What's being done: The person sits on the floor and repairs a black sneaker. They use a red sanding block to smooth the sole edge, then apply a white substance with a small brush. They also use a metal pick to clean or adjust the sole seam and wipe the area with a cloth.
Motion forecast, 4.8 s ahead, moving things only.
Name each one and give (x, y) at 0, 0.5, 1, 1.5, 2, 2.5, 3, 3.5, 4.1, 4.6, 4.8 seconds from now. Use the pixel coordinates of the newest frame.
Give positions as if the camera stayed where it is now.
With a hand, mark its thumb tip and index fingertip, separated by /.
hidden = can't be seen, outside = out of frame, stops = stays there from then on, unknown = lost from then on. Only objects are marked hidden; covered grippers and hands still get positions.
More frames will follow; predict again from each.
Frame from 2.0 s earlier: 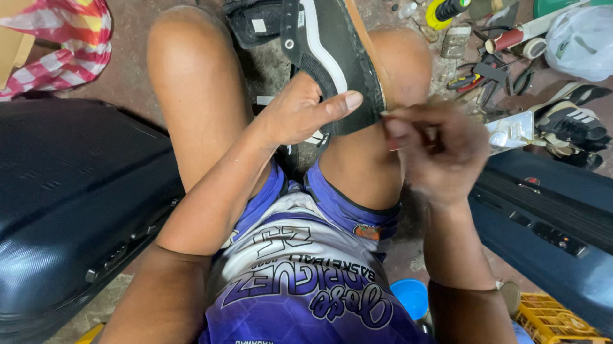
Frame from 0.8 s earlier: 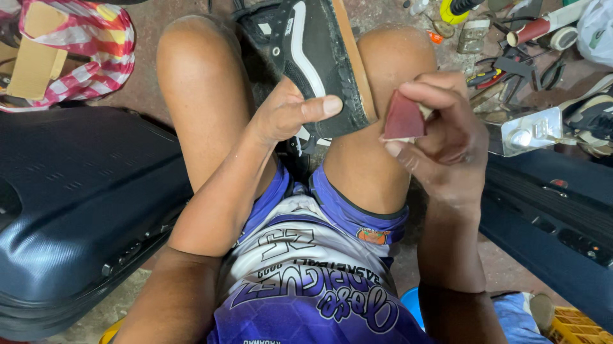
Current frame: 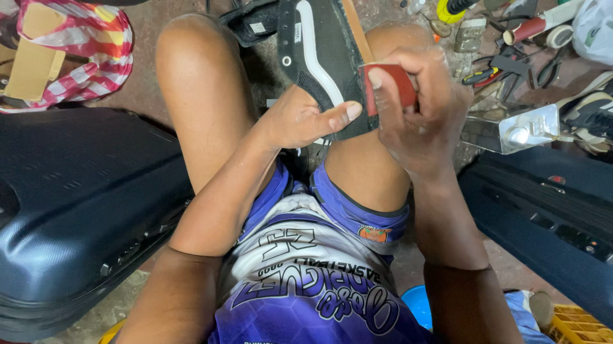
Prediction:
black sneaker with white stripe and gum sole: (328, 59) (320, 57) (316, 62) (314, 69) (337, 54) (334, 36) (314, 37) (290, 41) (287, 56) stops
red folded sandpaper: (391, 88) (387, 107) (386, 110) (493, 67) (436, 164) (395, 162) hidden hidden hidden hidden hidden
white cloth scrap: hidden hidden hidden hidden (431, 93) (431, 93) (431, 93) (449, 78) (425, 69) (416, 50) (412, 38)
left hand: (351, 114)/(362, 99) (351, 103)/(358, 97) (350, 108)/(354, 98) (339, 89)/(335, 78) (324, 68)/(318, 36) (318, 46)/(313, 38) (310, 43)/(305, 49) (298, 58)/(292, 65) (384, 65)/(383, 61) (408, 67)/(410, 60) (410, 58)/(408, 51)
right hand: (374, 77)/(390, 79) (367, 88)/(379, 84) (361, 85)/(375, 83) (524, 53)/(512, 58) (442, 150)/(440, 151) (395, 155)/(399, 152) (419, 118)/(428, 115) (461, 99)/(461, 100) (420, 83)/(420, 81) (419, 54)/(422, 56) (422, 50)/(416, 55)

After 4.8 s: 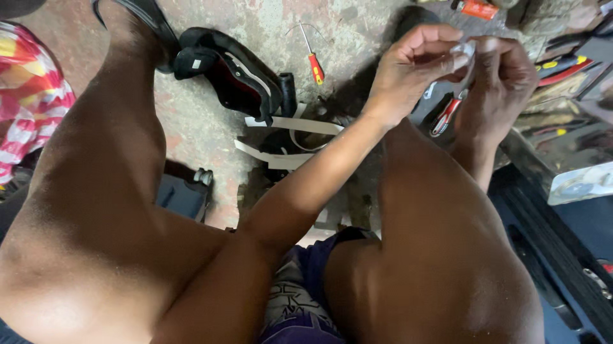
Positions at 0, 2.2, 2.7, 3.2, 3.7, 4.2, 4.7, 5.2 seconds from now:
black sneaker with white stripe and gum sole: (233, 72) (233, 72) (233, 72) (233, 72) (244, 50) (211, 114) hidden outside
white cloth scrap: (464, 52) hidden (503, 60) (540, 144) (585, 259) outside outside outside
small clear greenish bottle: hidden (376, 44) hidden hidden hidden outside stops
left hand: (462, 56)/(462, 36) (389, 59)/(376, 35) unknown

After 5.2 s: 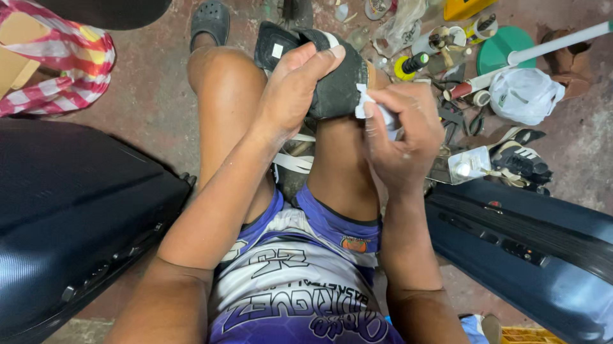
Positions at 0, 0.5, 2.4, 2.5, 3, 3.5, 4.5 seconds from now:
black sneaker with white stripe and gum sole: (328, 72) (327, 61) (303, 74) (310, 77) (319, 77) (340, 75) (331, 66)
white cloth scrap: (374, 105) (371, 101) outside (314, 3) (313, 13) (379, 67) (481, 148)
left hand: (337, 52)/(351, 58) (341, 71)/(349, 69) (341, 138)/(335, 125) (345, 139)/(338, 126) (357, 141)/(344, 135) (363, 145)/(351, 139) (329, 113)/(305, 43)
right hand: (370, 102)/(377, 93) (363, 90)/(367, 85) outside outside/(333, 2) (328, 12)/(335, 1) unknown

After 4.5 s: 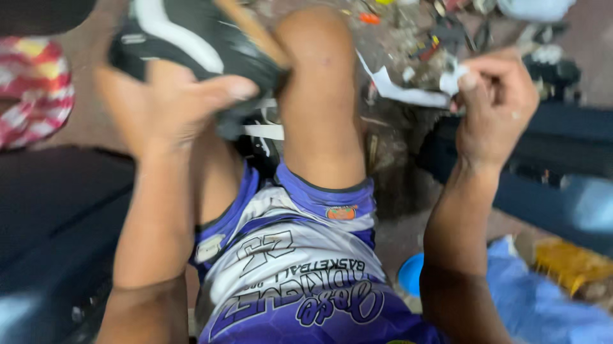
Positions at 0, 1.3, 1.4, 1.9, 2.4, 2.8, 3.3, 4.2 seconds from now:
black sneaker with white stripe and gum sole: (196, 43) (191, 32) (192, 36) (224, 18) (247, 33) (249, 58) (242, 58) (249, 46)
dark metal scissors: hidden hidden hidden hidden (414, 97) (458, 61) (319, 61) (299, 68)
left hand: (242, 94)/(191, 10) (199, 30)/(198, 25) (197, 35)/(196, 29) (228, 45)/(225, 23) (246, 14)/(263, 24) (254, 18)/(262, 35) (249, 21)/(254, 34) (252, 27)/(258, 32)
right hand: (461, 70)/(464, 71) (390, 106)/(393, 110) (395, 102)/(405, 103) (386, 98)/(397, 91) (404, 96)/(409, 92) (477, 46)/(464, 48) (312, 66)/(319, 61) (305, 72)/(309, 60)

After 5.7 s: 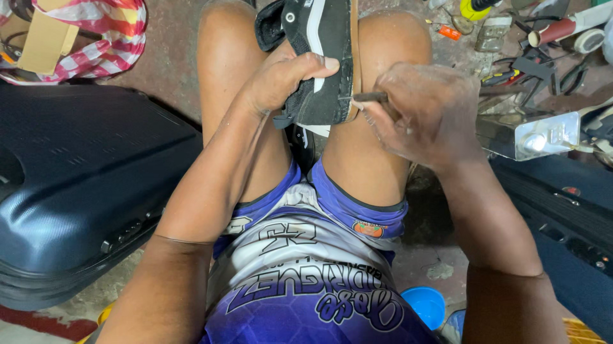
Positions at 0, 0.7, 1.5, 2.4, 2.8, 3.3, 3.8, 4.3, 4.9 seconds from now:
black sneaker with white stripe and gum sole: (324, 53) (320, 56) (321, 58) (320, 63) (316, 62) (319, 65) (314, 64) (324, 60) (324, 60)
dark metal scissors: (370, 97) (368, 94) (374, 91) (364, 97) (359, 94) (362, 94) (360, 91) (390, 74) (381, 90)
left hand: (328, 65)/(341, 49) (325, 63)/(338, 51) (325, 48)/(333, 54) (317, 27)/(320, 35) (313, 25)/(318, 38) (315, 30)/(318, 41) (313, 28)/(319, 37) (327, 72)/(340, 57) (329, 75)/(341, 65)
right hand: (362, 104)/(379, 89) (360, 105)/(379, 90) (362, 103)/(383, 97) (359, 103)/(379, 96) (354, 97)/(375, 90) (358, 100)/(374, 95) (354, 101)/(374, 94) (371, 79)/(393, 80) (360, 89)/(389, 90)

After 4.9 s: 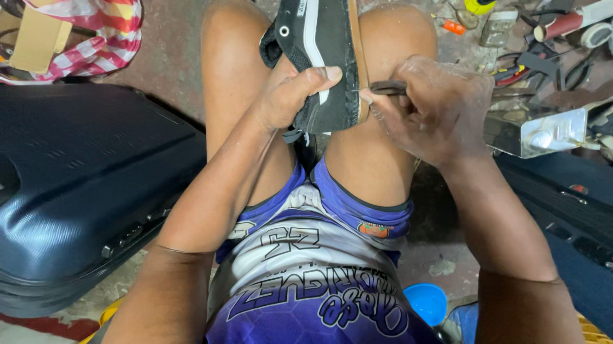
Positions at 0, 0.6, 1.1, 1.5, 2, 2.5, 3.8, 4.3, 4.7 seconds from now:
black sneaker with white stripe and gum sole: (326, 55) (323, 55) (324, 57) (323, 58) (327, 56) (306, 55) stops
dark metal scissors: (385, 88) (379, 93) (375, 100) (376, 101) (384, 94) (422, 96) (357, 26) (358, 8) (358, 22)
left hand: (331, 72)/(343, 61) (330, 68)/(340, 60) (330, 68)/(342, 58) (325, 64)/(338, 51) (329, 45)/(342, 51) (305, 65)/(322, 60) (313, 76)/(328, 58) stops
right hand: (363, 87)/(394, 88) (358, 99)/(396, 93) (355, 106)/(394, 98) (356, 109)/(393, 101) (365, 107)/(405, 104) (395, 101)/(431, 106) (340, 47)/(373, 41) (342, 23)/(373, 20) (342, 34)/(364, 30)

